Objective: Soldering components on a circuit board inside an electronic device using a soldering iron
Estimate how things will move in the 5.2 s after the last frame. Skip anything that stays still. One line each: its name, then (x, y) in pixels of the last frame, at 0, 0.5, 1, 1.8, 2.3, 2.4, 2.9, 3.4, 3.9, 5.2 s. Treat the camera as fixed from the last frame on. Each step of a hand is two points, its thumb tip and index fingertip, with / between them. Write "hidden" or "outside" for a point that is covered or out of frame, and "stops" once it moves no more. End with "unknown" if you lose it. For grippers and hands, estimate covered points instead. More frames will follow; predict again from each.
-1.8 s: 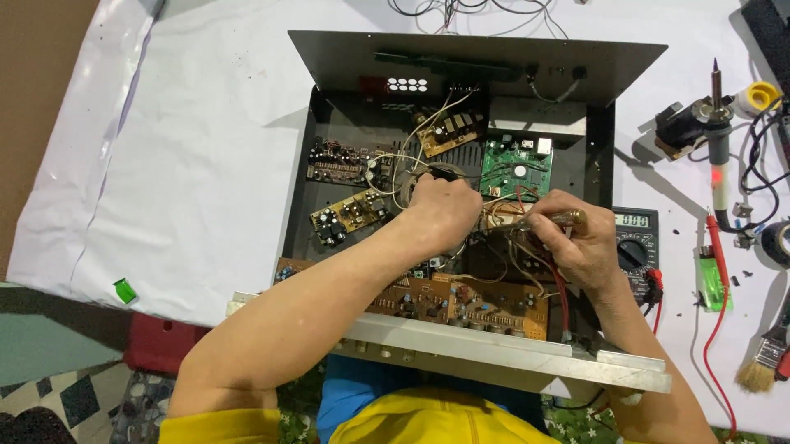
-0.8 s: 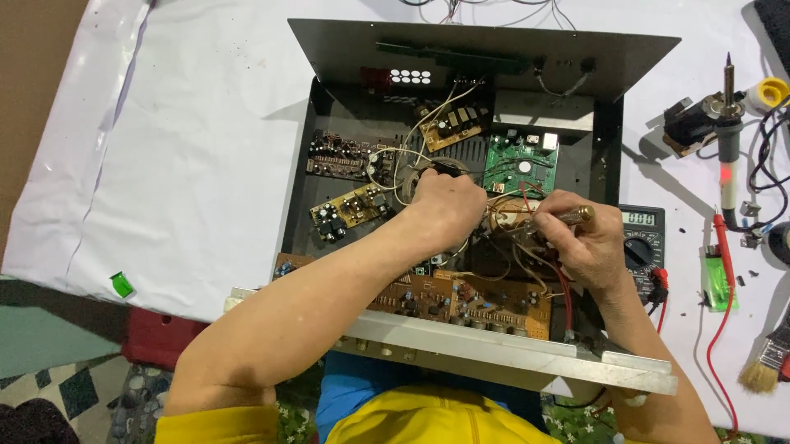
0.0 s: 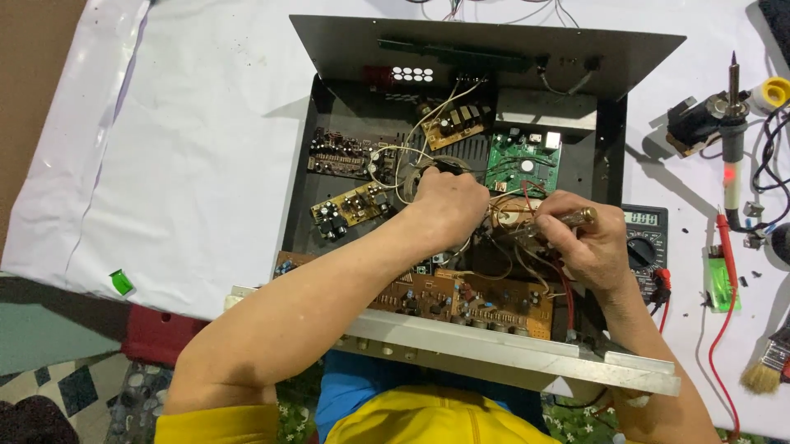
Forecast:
right hand: (535, 211)/(535, 225) (538, 211)/(533, 226) (530, 219)/(529, 229) (526, 224)/(520, 231) (526, 227)/(519, 235) (525, 225)/(520, 234) (526, 229)/(520, 236) (528, 224)/(522, 231) (528, 225)/(524, 233) (534, 216)/(532, 228)

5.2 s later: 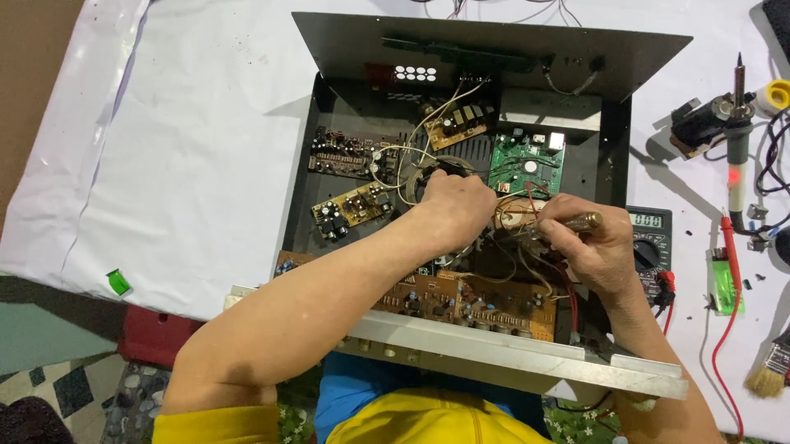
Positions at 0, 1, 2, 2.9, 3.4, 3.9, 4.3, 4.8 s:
clear-handled tester screwdriver with brass cap: (549, 227) (550, 222) (561, 217) (565, 214) (563, 215) (553, 218) stops
left hand: (466, 210)/(466, 222) (468, 210)/(465, 224) (453, 218)/(469, 226) (455, 221)/(469, 225) (456, 222)/(471, 221) (463, 212)/(464, 223) stops
right hand: (539, 217)/(537, 230) (544, 206)/(543, 215) (566, 199)/(560, 208) (573, 196)/(565, 205) (571, 197)/(564, 207) (551, 203)/(546, 211) stops

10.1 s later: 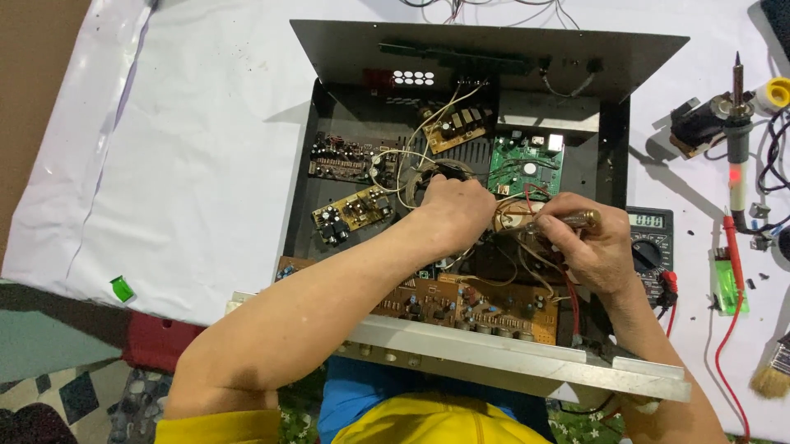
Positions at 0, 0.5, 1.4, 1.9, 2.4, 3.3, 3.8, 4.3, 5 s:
clear-handled tester screwdriver with brass cap: (546, 224) (619, 211) (601, 199) (598, 199) (602, 202) (596, 200) (598, 201) (593, 201) (590, 203)
left hand: (469, 217)/(469, 225) (457, 218)/(471, 223) (488, 227)/(487, 211) (497, 230)/(496, 213) (493, 231)/(491, 221) (492, 233)/(496, 224) (492, 235)/(497, 228) (492, 236)/(498, 226) (491, 236)/(500, 222)
right hand: (539, 210)/(535, 220) (654, 190)/(637, 208) (629, 170)/(613, 188) (615, 173)/(603, 189) (623, 172)/(606, 190) (612, 174)/(598, 192) (614, 174)/(600, 192) (609, 176)/(595, 193) (604, 179)/(593, 197)

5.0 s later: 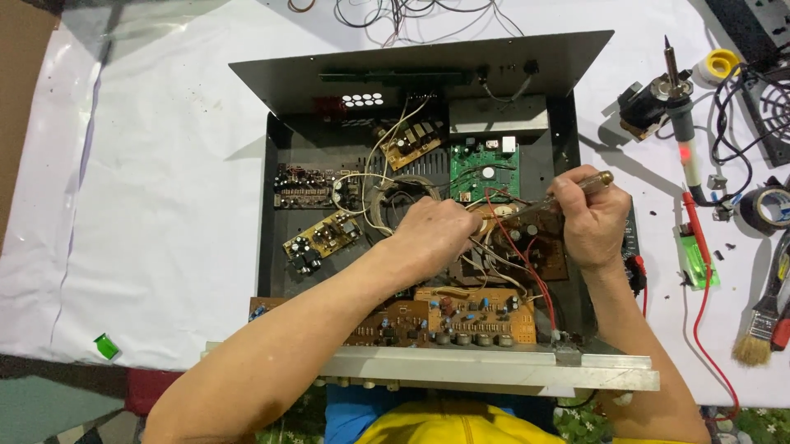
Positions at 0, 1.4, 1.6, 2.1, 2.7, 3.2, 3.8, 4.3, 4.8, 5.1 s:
right hand: (559, 177)/(552, 195) (559, 178)/(552, 197) (562, 178)/(555, 196) (562, 178)/(555, 198) (555, 181)/(547, 200) (553, 182)/(545, 200) (545, 186)/(538, 201) (546, 184)/(538, 200) (545, 189)/(539, 205) (553, 181)/(545, 197)

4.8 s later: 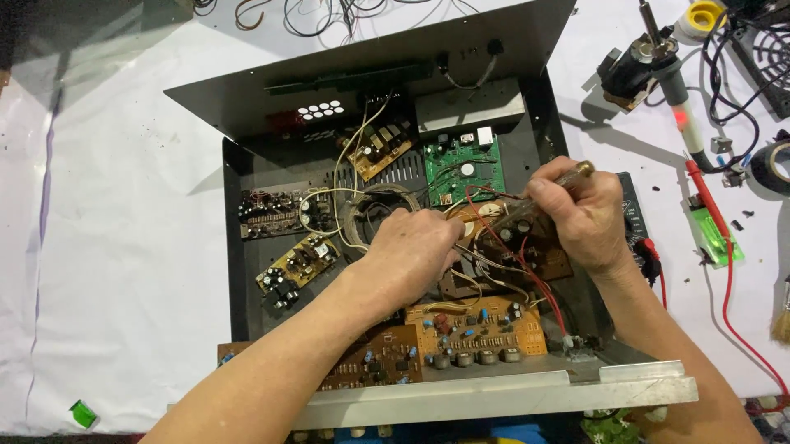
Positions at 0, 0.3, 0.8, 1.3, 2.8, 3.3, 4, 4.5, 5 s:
clear-handled tester screwdriver with brass cap: (533, 202) (536, 199) (530, 202) (523, 208) (539, 200) (570, 194) (549, 196) (550, 196) (543, 195)
right hand: (530, 178)/(526, 197) (538, 168)/(531, 187) (527, 173)/(521, 192) (520, 187)/(516, 202) (546, 167)/(534, 189) (596, 157)/(574, 181) (558, 158)/(551, 186) (561, 155)/(550, 185) (552, 163)/(541, 188)

